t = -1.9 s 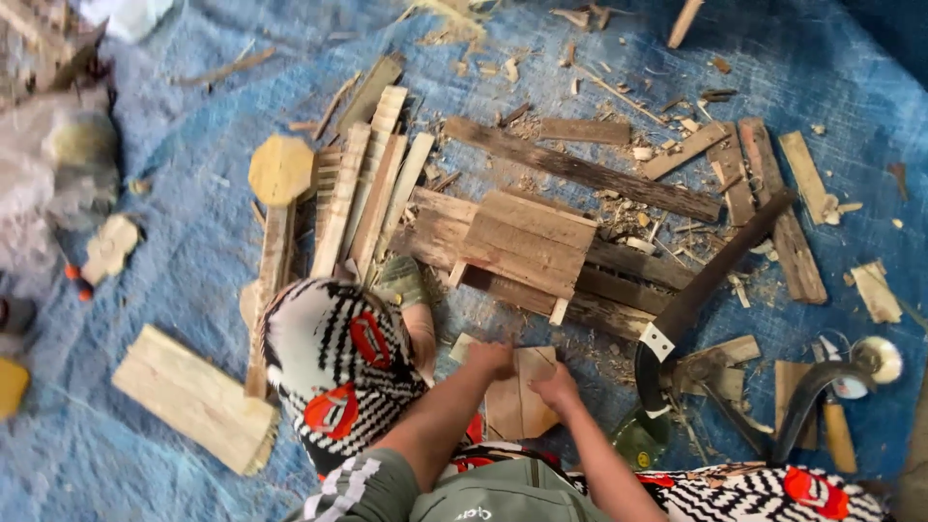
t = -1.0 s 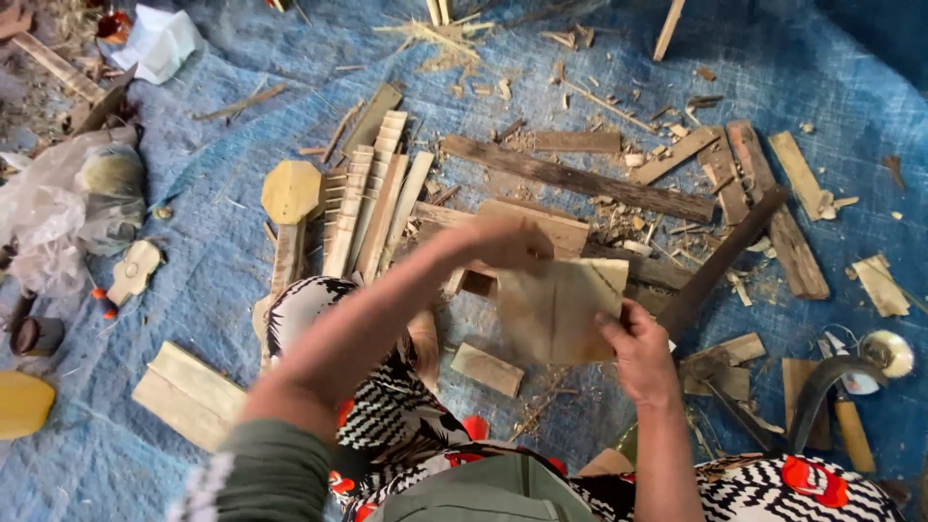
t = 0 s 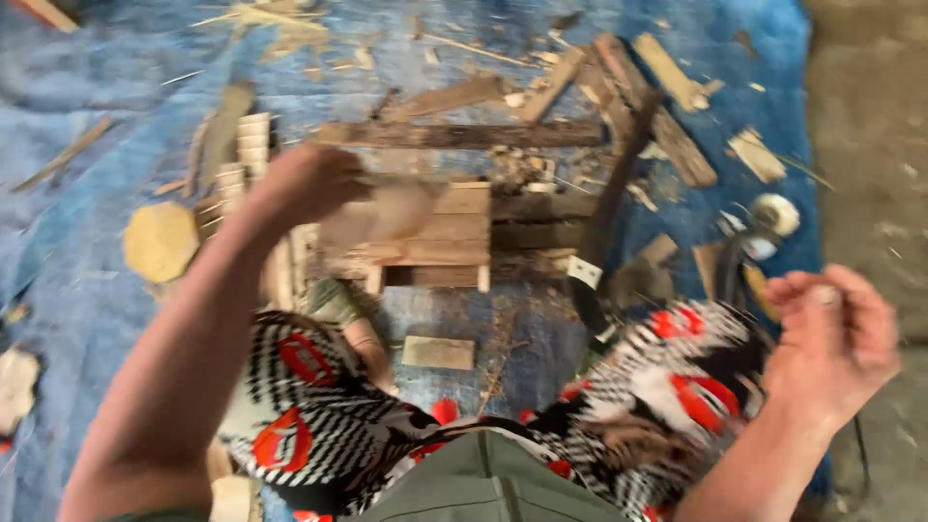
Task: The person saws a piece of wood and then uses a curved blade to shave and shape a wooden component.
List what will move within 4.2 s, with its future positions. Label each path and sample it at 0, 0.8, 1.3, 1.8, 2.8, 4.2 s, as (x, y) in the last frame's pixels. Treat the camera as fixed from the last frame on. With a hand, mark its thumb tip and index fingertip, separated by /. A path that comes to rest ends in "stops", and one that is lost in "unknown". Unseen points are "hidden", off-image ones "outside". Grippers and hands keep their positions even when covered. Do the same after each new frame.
pale wooden board with cut corners: (383, 212) (383, 215) (373, 224) (383, 209) (470, 218) (400, 198)
curved billhook with wooden handle: (728, 278) (725, 286) hidden hidden (569, 246) (511, 269)
left hand: (368, 194)/(350, 185) (366, 186)/(357, 181) (370, 197)/(372, 181) (360, 182)/(363, 170) (406, 184)/(379, 117) (381, 220)/(366, 193)
right hand: (822, 292)/(842, 275) (701, 399)/(720, 400) unknown

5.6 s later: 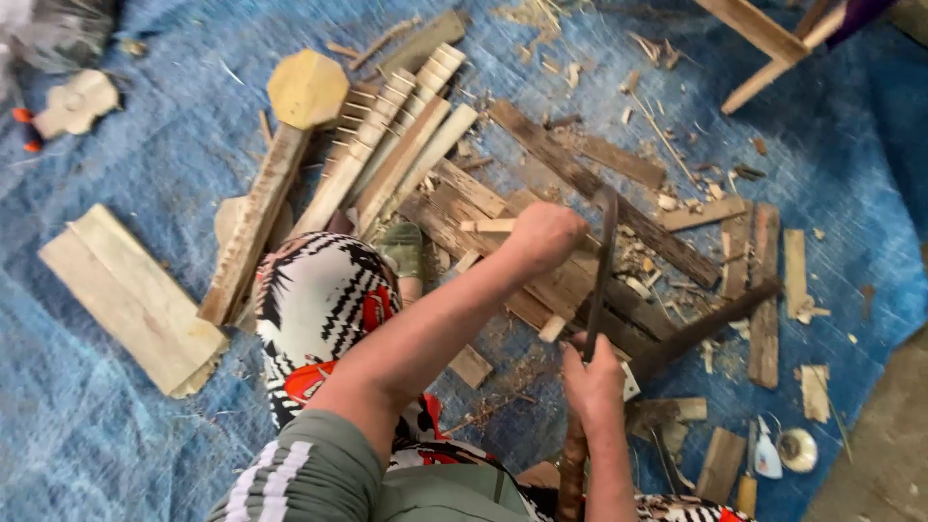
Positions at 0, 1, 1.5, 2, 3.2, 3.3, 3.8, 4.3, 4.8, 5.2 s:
pale wooden board with cut corners: (515, 231) (514, 236) (505, 234) (498, 239) (511, 255) stops
curved billhook with wooden handle: (590, 345) (593, 350) (581, 338) (629, 339) (609, 326) (608, 324) (591, 326) (586, 329) (617, 315) (590, 327)
left hand: (575, 245)/(572, 244) (577, 238)/(573, 247) (570, 240)/(565, 247) (559, 232)/(554, 238) (570, 246)/(566, 254) (573, 250)/(570, 256) (576, 255)/(578, 259) (573, 258)/(572, 262) (573, 261)/(568, 264) (575, 270)/(570, 267)
right hand: (567, 355)/(573, 348) (572, 351)/(577, 350) (562, 347)/(569, 344) (593, 357)/(615, 341) (581, 353)/(595, 347) (583, 355)/(600, 347) (581, 352)/(593, 348) (574, 355)/(578, 351) (584, 359)/(600, 355) (569, 349)/(572, 347)

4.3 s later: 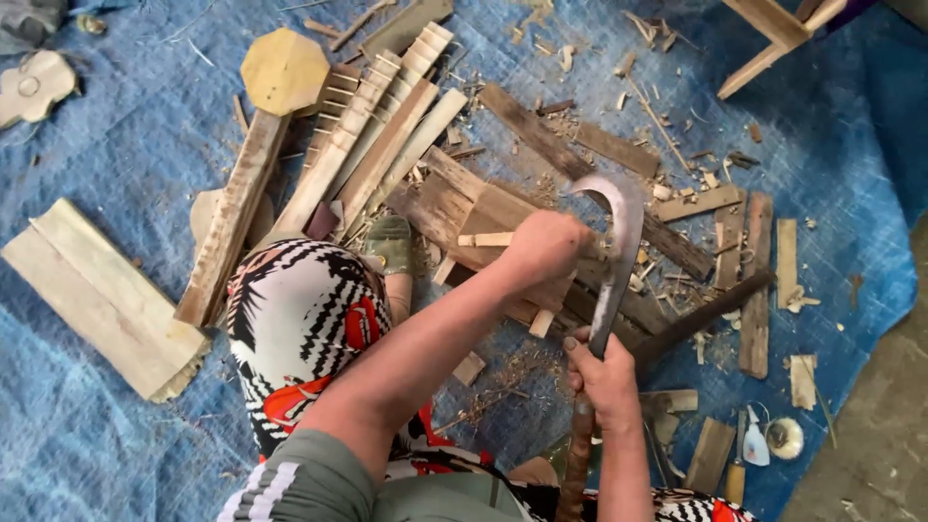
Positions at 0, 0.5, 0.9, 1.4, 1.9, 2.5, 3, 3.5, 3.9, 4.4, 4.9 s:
pale wooden board with cut corners: (510, 241) (507, 240) (508, 239) (510, 242) (503, 241) (504, 237) (544, 226) (589, 230) (611, 244) (610, 251) (557, 229)
curved billhook with wooden handle: (597, 341) (629, 333) (598, 337) (598, 332) (626, 344) (596, 340) (616, 350) (605, 349) (596, 359) stops
small wooden plank stool: (515, 257) (515, 257) (515, 257) (515, 257) (515, 257) (515, 257) (515, 257) (515, 257) (513, 280) (503, 258) (522, 257)
left hand: (573, 243)/(571, 247) (573, 246)/(568, 249) (574, 255)/(569, 252) (580, 254)/(589, 254) (568, 243)/(567, 252) (566, 254)/(568, 251) (548, 221)/(549, 215) (620, 224)/(632, 218) (621, 235)/(611, 225) (623, 228)/(617, 226) (577, 222)/(582, 212)
right hand: (570, 343)/(575, 339) (582, 350)/(598, 345) (566, 338)/(569, 335) (569, 341)/(587, 344) (586, 348)/(603, 343) (568, 341)/(572, 340) (594, 347)/(595, 333) (570, 331)/(594, 314) (537, 313)/(540, 309) (530, 311)/(539, 302) (541, 310)/(553, 301)

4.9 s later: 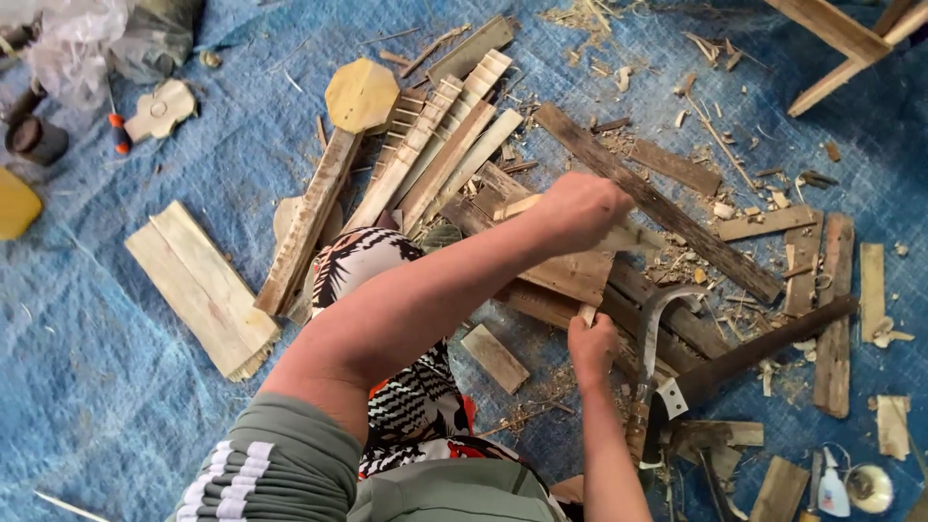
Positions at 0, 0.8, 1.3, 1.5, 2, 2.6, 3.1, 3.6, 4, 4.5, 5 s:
pale wooden board with cut corners: (592, 236) (586, 238) (589, 245) (587, 244) (561, 254) stops
curved billhook with wooden handle: (645, 377) (647, 362) (663, 363) (658, 360) (616, 324) (617, 326) (621, 323) (623, 324) (624, 333) (652, 343) (619, 328)
left hand: (611, 229)/(617, 220) (583, 243)/(583, 233) (585, 247)/(579, 242) (578, 252)/(573, 251) (583, 258)/(584, 259) (595, 254)/(589, 261) stops
right hand: (582, 321)/(595, 314) (633, 348)/(665, 338) (647, 354)/(663, 352) (634, 352)/(633, 351) (603, 332)/(604, 338) (605, 327)/(601, 345) (610, 329)/(614, 337) (610, 330)/(599, 337) (604, 328)/(598, 337) (627, 331)/(617, 350) (603, 325)/(592, 335)

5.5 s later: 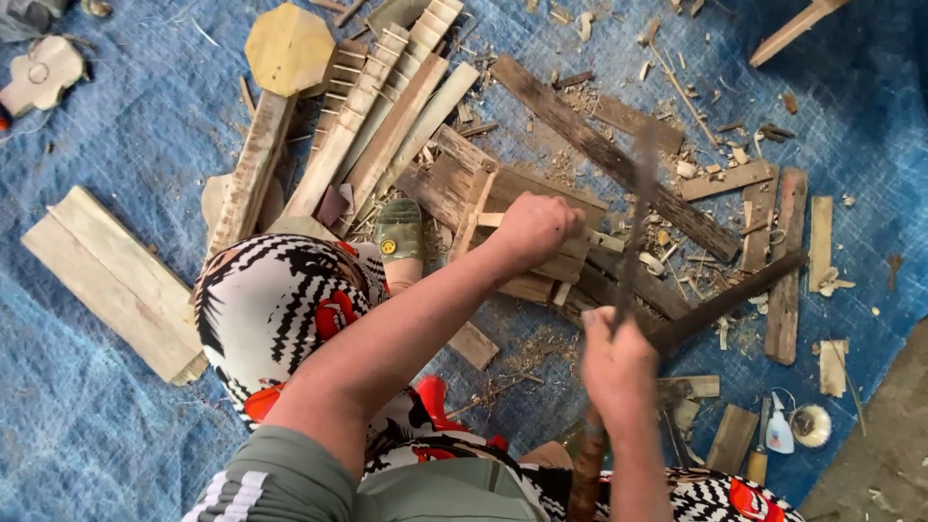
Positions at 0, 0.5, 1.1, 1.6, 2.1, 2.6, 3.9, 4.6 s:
pale wooden board with cut corners: (548, 232) (521, 221) (502, 193) (489, 203) (526, 201) (577, 300) (460, 15) outside
curved billhook with wooden handle: (619, 319) (594, 313) (582, 308) (567, 299) (622, 307) (655, 340) (641, 308) (610, 315)
small wooden plank stool: (534, 239) (534, 239) (534, 239) (534, 239) (534, 239) (534, 239) (534, 239) (517, 205)
left hand: (571, 220)/(565, 231) (567, 218)/(559, 229) (537, 206)/(530, 205) (513, 217)/(512, 196) (545, 173)/(531, 154) (575, 228)/(557, 222) (447, 20)/(451, 7) outside
right hand: (590, 317)/(587, 321) (580, 308)/(593, 297) (564, 294)/(561, 291) (553, 289)/(548, 281) (588, 287)/(580, 289) (611, 324)/(617, 331) (626, 297)/(639, 304) (531, 234)/(519, 226)

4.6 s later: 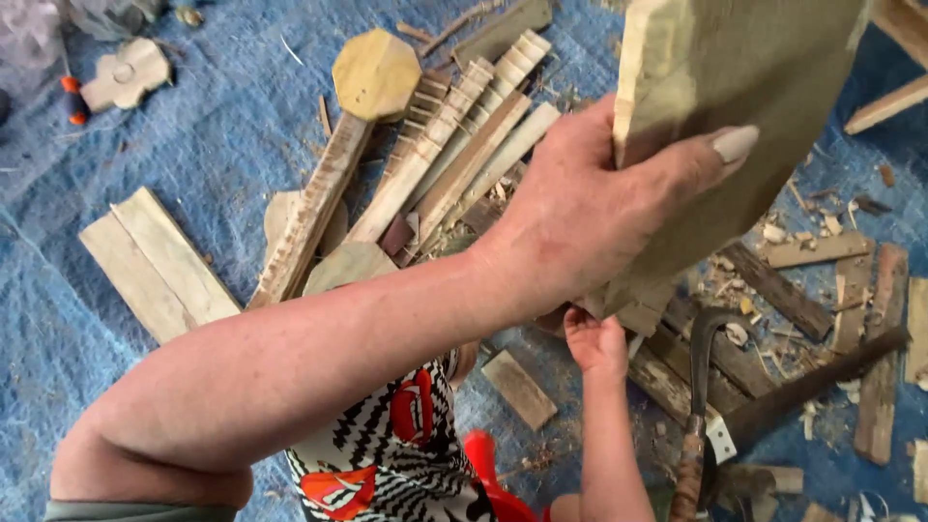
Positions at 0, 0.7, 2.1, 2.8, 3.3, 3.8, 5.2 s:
pale wooden board with cut corners: (725, 130) (743, 178) (816, 217) (669, 246) (655, 252) (671, 262) (652, 275)
curved billhook with wooden handle: (696, 421) (696, 421) (696, 421) (729, 443) (752, 452) (712, 437) (691, 443)
small wooden plank stool: (616, 297) (624, 306) (655, 300) (677, 325) stops
left hand: (719, 162)/(712, 125) (741, 198)/(722, 192) (801, 267)/(765, 227) (639, 263)/(657, 222) (651, 241)/(665, 216) (655, 257)/(665, 234) (669, 264)/(629, 245)
right hand: (605, 304)/(592, 294) (558, 337)/(555, 341) (581, 316)/(565, 312) (717, 462)/(742, 459) (724, 475)/(741, 449) (674, 446)/(683, 448) (663, 444)/(665, 446)

